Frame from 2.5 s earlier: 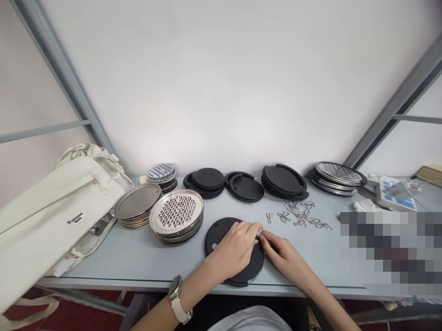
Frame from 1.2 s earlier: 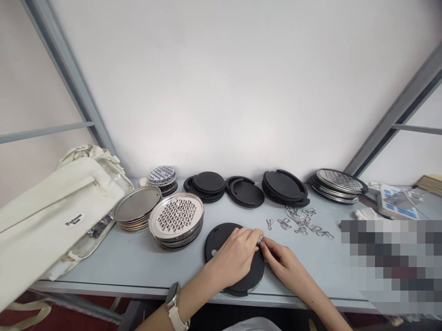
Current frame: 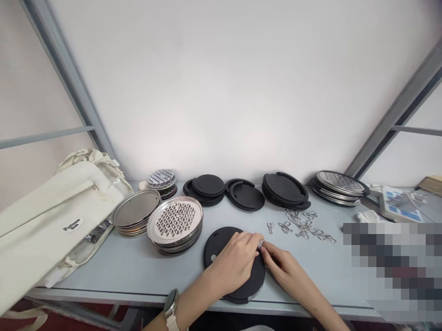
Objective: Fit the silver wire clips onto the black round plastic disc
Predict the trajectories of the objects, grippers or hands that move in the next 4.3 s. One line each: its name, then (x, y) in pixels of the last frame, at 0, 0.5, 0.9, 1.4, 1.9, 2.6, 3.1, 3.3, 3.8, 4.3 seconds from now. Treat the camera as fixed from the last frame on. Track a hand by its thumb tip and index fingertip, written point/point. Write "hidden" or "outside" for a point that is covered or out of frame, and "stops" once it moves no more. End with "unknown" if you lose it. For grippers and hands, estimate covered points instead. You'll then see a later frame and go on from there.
right hand: (261, 248)/(259, 260) (261, 248)/(260, 260) (261, 248)/(261, 261) (260, 249)/(263, 262) (261, 250)/(261, 261) (261, 249)/(264, 262) (262, 253)/(270, 263) stops

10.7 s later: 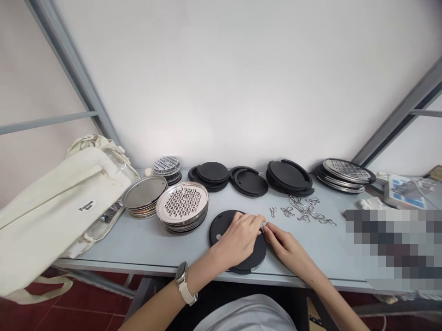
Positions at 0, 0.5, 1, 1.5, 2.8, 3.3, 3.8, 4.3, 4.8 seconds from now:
left hand: (258, 230)/(267, 228) (258, 230)/(267, 227) (258, 230)/(267, 228) (258, 230)/(269, 225) (261, 232)/(264, 226) (261, 231)/(263, 226) (261, 232)/(269, 222) stops

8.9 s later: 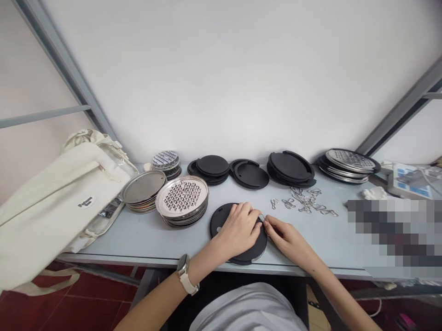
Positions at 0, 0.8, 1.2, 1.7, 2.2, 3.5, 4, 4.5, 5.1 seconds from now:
right hand: (264, 223)/(272, 235) (264, 223)/(271, 236) (264, 223)/(270, 235) (265, 222)/(268, 234) (264, 222)/(264, 233) (264, 223)/(269, 235) stops

